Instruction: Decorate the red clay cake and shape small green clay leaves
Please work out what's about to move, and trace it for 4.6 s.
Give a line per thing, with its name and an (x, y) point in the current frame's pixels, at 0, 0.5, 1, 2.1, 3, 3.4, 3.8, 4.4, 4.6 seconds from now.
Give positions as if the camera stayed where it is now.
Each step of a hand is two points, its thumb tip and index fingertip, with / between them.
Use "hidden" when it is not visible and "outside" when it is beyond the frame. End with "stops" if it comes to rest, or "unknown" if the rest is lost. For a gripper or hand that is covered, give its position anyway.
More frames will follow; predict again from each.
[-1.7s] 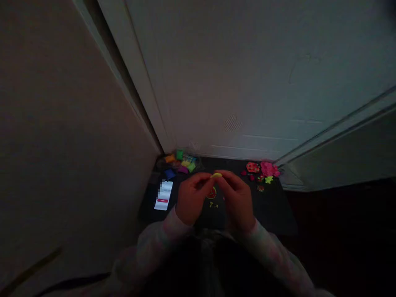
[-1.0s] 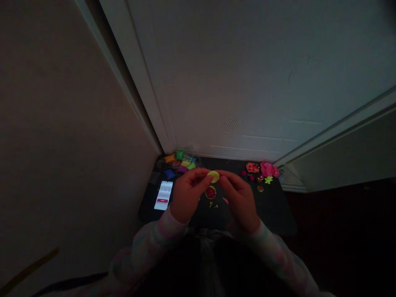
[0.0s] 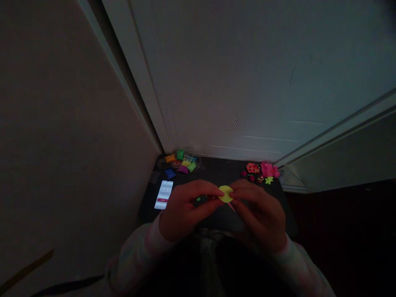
left hand: (221, 203)/(226, 197) (222, 206)/(227, 201) (219, 204)/(220, 190) (217, 201)/(225, 190) (218, 194)/(221, 190) (216, 194)/(222, 189) (214, 192)/(220, 187) (213, 192)/(220, 187) (213, 195)/(223, 188)
right hand: (232, 204)/(227, 197) (231, 208)/(230, 203) (230, 207)/(234, 200) (228, 203)/(226, 197) (226, 197)/(225, 190) (226, 195)/(225, 190) (228, 196)/(225, 192) (225, 196)/(224, 186) (227, 196)/(222, 190)

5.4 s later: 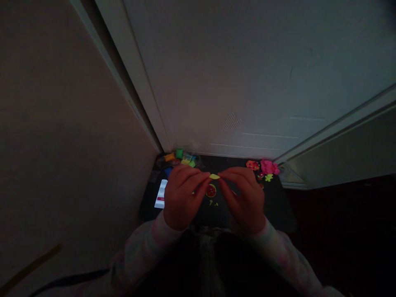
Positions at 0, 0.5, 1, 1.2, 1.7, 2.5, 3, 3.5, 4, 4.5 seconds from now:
small yellow-green clay piece: (215, 177) (213, 168) (211, 167) (211, 167) (210, 166) (202, 166) (212, 180) (214, 187) (217, 186) (222, 185)
left hand: (208, 180)/(210, 175) (209, 172)/(209, 170) (207, 171)/(207, 169) (209, 172)/(210, 169) (208, 171)/(208, 168) (203, 169)/(204, 171) (212, 181)/(214, 181) (216, 187)/(216, 185) (217, 189)/(216, 187) (215, 187)/(220, 189)
right hand: (221, 182)/(218, 176) (216, 172)/(214, 172) (214, 171)/(212, 172) (215, 170)/(212, 172) (213, 170)/(211, 169) (219, 177)/(216, 173) (219, 184)/(214, 180) (218, 188)/(215, 185) (221, 187)/(218, 188) (225, 185)/(222, 184)

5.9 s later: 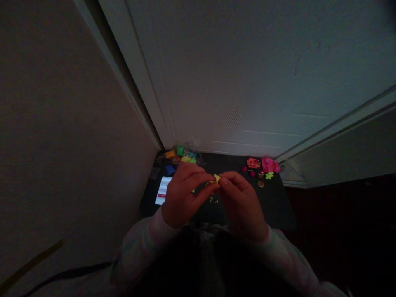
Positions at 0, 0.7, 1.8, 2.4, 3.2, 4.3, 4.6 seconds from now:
left hand: (217, 185)/(215, 181) (215, 182)/(215, 177) (214, 180)/(214, 179) (213, 180)/(214, 178) (210, 180)/(215, 180) (216, 191)/(218, 187) (215, 190)/(218, 185)
right hand: (222, 180)/(220, 180) (221, 180)/(221, 177) (221, 184)/(220, 180) (220, 186)/(215, 180) (228, 182)/(223, 172) (224, 194)/(220, 190) (222, 193)/(218, 190)

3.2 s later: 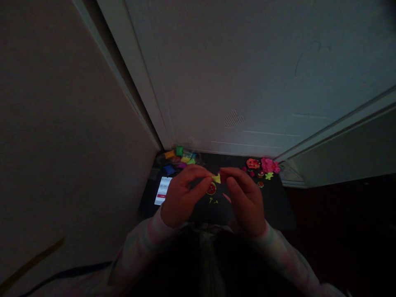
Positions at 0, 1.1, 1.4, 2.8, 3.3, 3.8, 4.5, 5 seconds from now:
left hand: (209, 180)/(214, 180) (215, 191)/(217, 187) (214, 190)/(217, 185) (213, 190)/(217, 185) (212, 184)/(214, 183) stops
right hand: (227, 182)/(222, 172) (223, 194)/(219, 190) (221, 193)/(217, 190) (220, 192)/(216, 188) (217, 193)/(217, 184) (221, 191)/(218, 188) (220, 188)/(220, 184) (220, 187)/(218, 184)

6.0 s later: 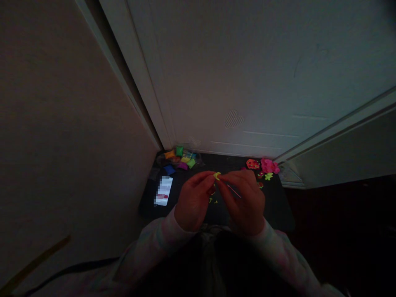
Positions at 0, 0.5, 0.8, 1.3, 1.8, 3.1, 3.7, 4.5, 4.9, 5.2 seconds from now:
small yellow-green clay piece: (217, 176) (217, 175) (217, 174) (218, 175) (220, 176) (221, 190) (220, 192) (219, 187) stops
left hand: (214, 177)/(214, 173) (213, 175)/(215, 177) (214, 175)/(216, 179) (213, 177)/(215, 176) (215, 176)/(217, 178) (218, 189)/(218, 189) (217, 190)/(217, 188) (217, 187)/(218, 186) (216, 184)/(218, 185) (215, 185)/(218, 183)
right hand: (219, 184)/(218, 180) (221, 185)/(216, 178) (221, 183)/(216, 178) (220, 183)/(219, 180) (220, 185)/(220, 179) (222, 191)/(220, 185) (222, 193)/(218, 192) (223, 190)/(218, 188) (223, 187)/(219, 187) (221, 188)/(217, 182)

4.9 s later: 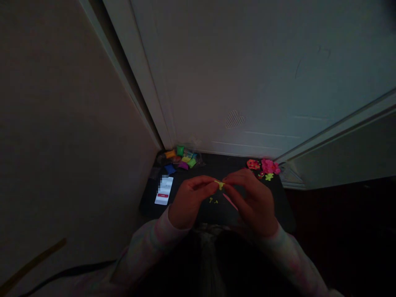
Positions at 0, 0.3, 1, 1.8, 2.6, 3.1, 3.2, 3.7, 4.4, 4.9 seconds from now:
left hand: (218, 184)/(220, 185) (217, 185)/(220, 183) (218, 186)/(217, 186) (217, 184)/(218, 182) (216, 183)/(218, 184) (216, 184)/(217, 184) (216, 184)/(217, 184) (217, 186)/(217, 185) (217, 186)/(217, 183) (212, 183)/(212, 179)
right hand: (225, 187)/(222, 187) (223, 188)/(219, 182) (222, 191)/(220, 188) (222, 189)/(220, 186) (222, 189)/(219, 187) (221, 188)/(218, 184) (221, 188)/(218, 186) (221, 188)/(217, 184) (221, 187)/(219, 188) (217, 194)/(218, 186)

